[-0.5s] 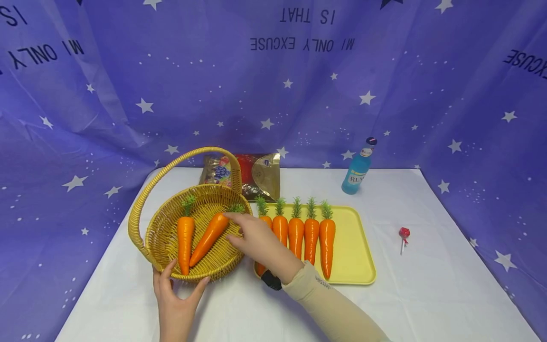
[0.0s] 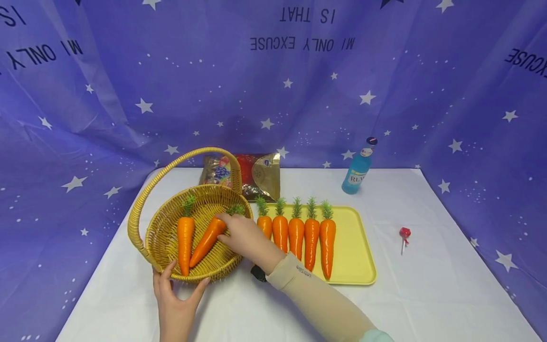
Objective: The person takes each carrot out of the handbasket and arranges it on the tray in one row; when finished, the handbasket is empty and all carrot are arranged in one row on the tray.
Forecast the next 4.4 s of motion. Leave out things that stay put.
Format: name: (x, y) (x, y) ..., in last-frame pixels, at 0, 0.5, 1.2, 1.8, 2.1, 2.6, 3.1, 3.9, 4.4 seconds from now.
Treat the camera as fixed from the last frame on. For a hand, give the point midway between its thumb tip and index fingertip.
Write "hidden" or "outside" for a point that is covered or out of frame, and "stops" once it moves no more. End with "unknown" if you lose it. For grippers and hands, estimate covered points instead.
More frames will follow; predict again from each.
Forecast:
orange toy carrot with green top: (209, 237) (207, 241) (213, 243) (213, 238) (211, 232) (216, 223) (245, 212) (340, 224) (343, 246)
right hand: (214, 227) (210, 227) (204, 227) (201, 224) (200, 221) (208, 213) (243, 203) (342, 212) (340, 231)

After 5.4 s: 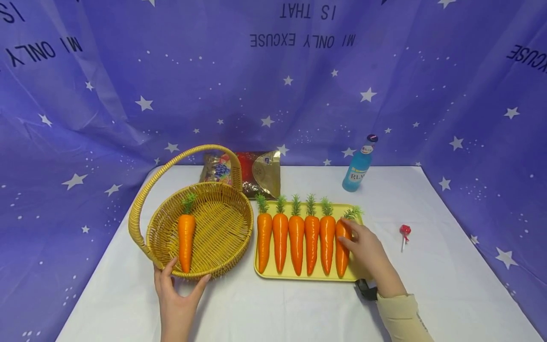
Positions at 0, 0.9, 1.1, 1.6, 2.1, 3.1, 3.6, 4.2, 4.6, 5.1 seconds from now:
orange toy carrot with green top: (185, 239) (185, 239) (185, 239) (185, 239) (185, 239) (185, 240) (192, 240) (198, 234) (206, 220) (236, 212)
right hand: (340, 229) (281, 213) (253, 215) (198, 238) (180, 254) (175, 253) (181, 252) (187, 247) (196, 232) (226, 227)

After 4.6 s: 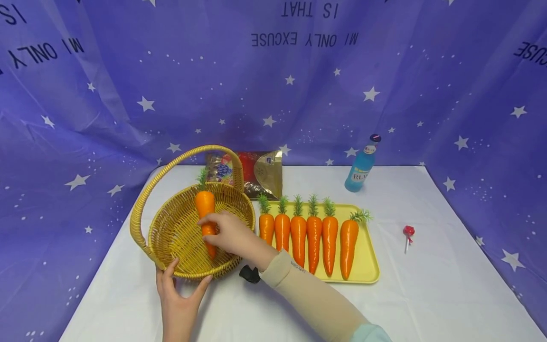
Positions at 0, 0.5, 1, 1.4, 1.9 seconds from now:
orange toy carrot with green top: (208, 220) (238, 213) (284, 224) (332, 224) (367, 242)
right hand: (197, 233) (228, 228) (276, 238) (325, 236) (359, 250)

